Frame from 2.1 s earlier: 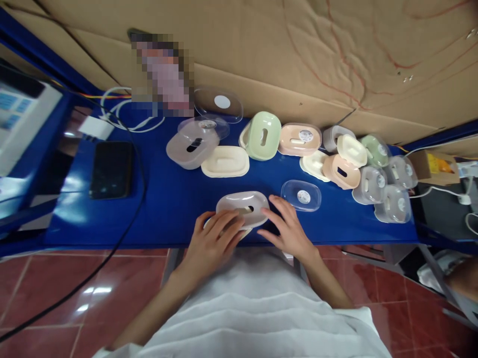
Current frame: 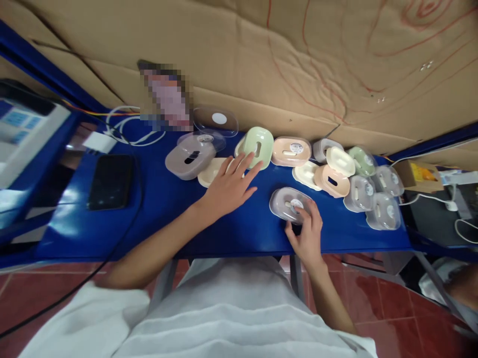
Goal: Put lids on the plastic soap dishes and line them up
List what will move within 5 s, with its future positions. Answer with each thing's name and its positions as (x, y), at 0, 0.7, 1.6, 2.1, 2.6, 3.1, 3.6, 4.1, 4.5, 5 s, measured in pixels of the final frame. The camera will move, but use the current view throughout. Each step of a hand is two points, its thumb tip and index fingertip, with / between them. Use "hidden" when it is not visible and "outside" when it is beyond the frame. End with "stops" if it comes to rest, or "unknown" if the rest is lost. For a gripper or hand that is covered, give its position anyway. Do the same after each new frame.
lilac slotted soap dish tray: (291, 206) (276, 176) stops
clear lid with round sticker: (291, 203) (276, 173) stops
green slotted soap dish tray: (258, 148) (244, 212) (241, 219) (246, 207) (253, 210) (255, 209) (258, 213) (264, 213) (267, 218) (233, 168)
cream soap dish base: (213, 172) (213, 177) (239, 234) hidden hidden hidden hidden hidden hidden hidden
clear lid with round sticker: (205, 144) (205, 144) (205, 144) (205, 148) (252, 206) (256, 205) (258, 210) (264, 211) (268, 216) (233, 165)
cream soap dish base: (240, 149) (240, 149) (240, 149) (240, 149) (240, 149) (240, 149) (240, 149) (254, 149) (227, 196) (199, 208)
clear lid with round sticker: hidden (251, 147) (251, 147) (251, 147) (251, 147) (251, 147) (251, 147) (253, 148) (227, 196) (197, 208)
left hand: (253, 187)/(260, 166) (206, 212)/(221, 194) (234, 241)/(242, 223) (218, 168)/(217, 147) (240, 227)/(250, 214) (245, 226)/(255, 215) (243, 226)/(257, 222) (241, 173)/(254, 162) (228, 224)/(229, 213) (200, 231)/(191, 225)
right hand: (289, 221)/(294, 206) (272, 217)/(253, 207) (251, 236)/(240, 228) (252, 227)/(248, 209) (257, 227)/(264, 202) (262, 227)/(268, 203) (267, 229)/(270, 212) (267, 237)/(275, 214) (266, 242)/(276, 223) (244, 211)/(239, 188)

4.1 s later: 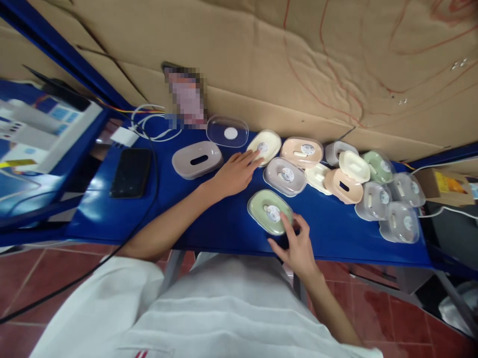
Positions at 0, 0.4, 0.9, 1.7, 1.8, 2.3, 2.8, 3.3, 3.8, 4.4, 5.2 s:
green slotted soap dish tray: (270, 213) (273, 218) (242, 166) stops
clear lid with round sticker: (270, 211) (274, 216) (242, 163) stops
cream soap dish base: (264, 148) (235, 193) (207, 203) (229, 227) (229, 227) (234, 236) hidden hidden hidden hidden hidden
clear lid with round sticker: (263, 147) (234, 193) (205, 203) (279, 205) (278, 207) (278, 207) (279, 211) (249, 216) (248, 218) (245, 167) (245, 163)
lilac slotted soap dish tray: (197, 160) (197, 160) (197, 160) (198, 187) (211, 208) (234, 222) (244, 220) (249, 219) (249, 221) (244, 170) (245, 166)
clear lid with round sticker: (228, 131) (228, 131) (228, 131) (228, 131) (228, 131) (228, 131) (228, 131) (228, 131) (218, 139) (196, 209) (237, 208)
peach slotted soap dish tray: (344, 186) (344, 186) (344, 186) (344, 186) (344, 186) (344, 186) (344, 186) (344, 186) (344, 186) (344, 186) (286, 213)
left hand: (250, 172)/(263, 161) (234, 221)/(235, 210) (206, 225)/(199, 219) (192, 209)/(199, 198) (201, 230)/(211, 221) (228, 245)/(236, 237) (228, 236)/(235, 218) (234, 226)/(238, 197) (217, 161)/(225, 152) (199, 231)/(207, 225) (219, 207)/(227, 195)
right hand: (272, 238)/(281, 215) (270, 242)/(282, 224) (250, 209)/(246, 186) (260, 233)/(259, 214) (251, 239)/(248, 220) (252, 235)/(242, 225) (280, 232)/(283, 210) (257, 236)/(250, 221) (258, 243)/(251, 230) (257, 196)/(248, 182) (296, 235)/(289, 221)

